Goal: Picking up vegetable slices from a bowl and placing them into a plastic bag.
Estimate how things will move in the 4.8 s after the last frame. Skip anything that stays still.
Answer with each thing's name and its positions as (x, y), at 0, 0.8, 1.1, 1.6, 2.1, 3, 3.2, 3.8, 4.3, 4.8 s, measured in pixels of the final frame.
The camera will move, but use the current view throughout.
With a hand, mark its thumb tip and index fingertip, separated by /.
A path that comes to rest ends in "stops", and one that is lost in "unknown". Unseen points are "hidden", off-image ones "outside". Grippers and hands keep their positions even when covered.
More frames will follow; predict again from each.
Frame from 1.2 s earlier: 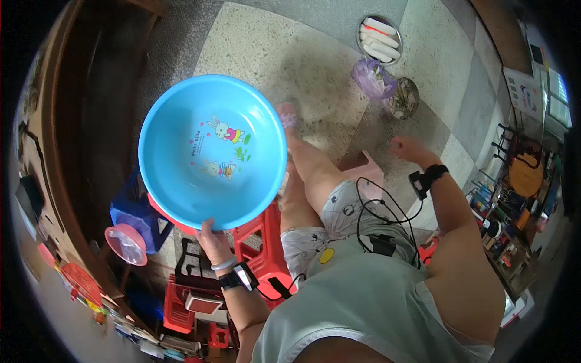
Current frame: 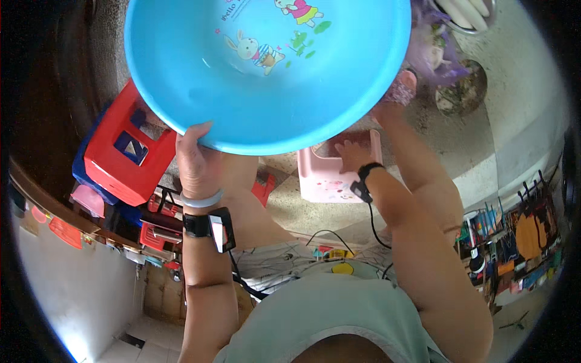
blue plastic basin: (268, 45) (182, 84) (165, 90) (191, 92) (219, 56) (259, 37) (286, 28) (305, 36) stops
small pink plastic stool: (334, 177) (318, 170) (326, 167) (328, 168) (323, 159) stops
purple plastic bag with scraps: (434, 50) (434, 50) (434, 50) (434, 50) (434, 50) (434, 50) (434, 50) (434, 50) (434, 50) (426, 36)
left hand: (200, 126)/(201, 103) (149, 109)/(148, 100) (142, 107)/(139, 99) (132, 133)/(131, 123) (138, 134)/(138, 115) (207, 112)/(192, 84) (202, 108)/(164, 84) (206, 118)/(192, 90) (234, 133)/(219, 99) (235, 128)/(224, 98)
right hand: (342, 174)/(338, 149) (311, 158)/(308, 149) (323, 198)/(316, 193) (334, 197)/(340, 198) (330, 145)/(331, 145) (342, 48)/(336, 37) (345, 55)/(343, 42) (361, 46)/(375, 41) (440, 53)/(441, 48) (460, 55)/(476, 56)

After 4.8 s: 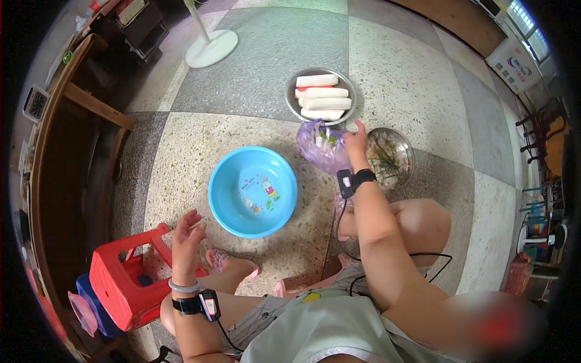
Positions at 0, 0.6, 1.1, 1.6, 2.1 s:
purple plastic bag with scraps: (325, 146) (335, 147) (329, 149) (395, 160) (433, 193)
left hand: (201, 227)/(195, 213) (223, 216)/(218, 202) (216, 212)/(213, 198) (223, 216)/(221, 201) (219, 213)/(218, 200)
right hand: (345, 133)/(356, 122) (301, 143)/(300, 137) (363, 161)/(364, 152) (427, 144)/(436, 143) (443, 195)/(449, 195)

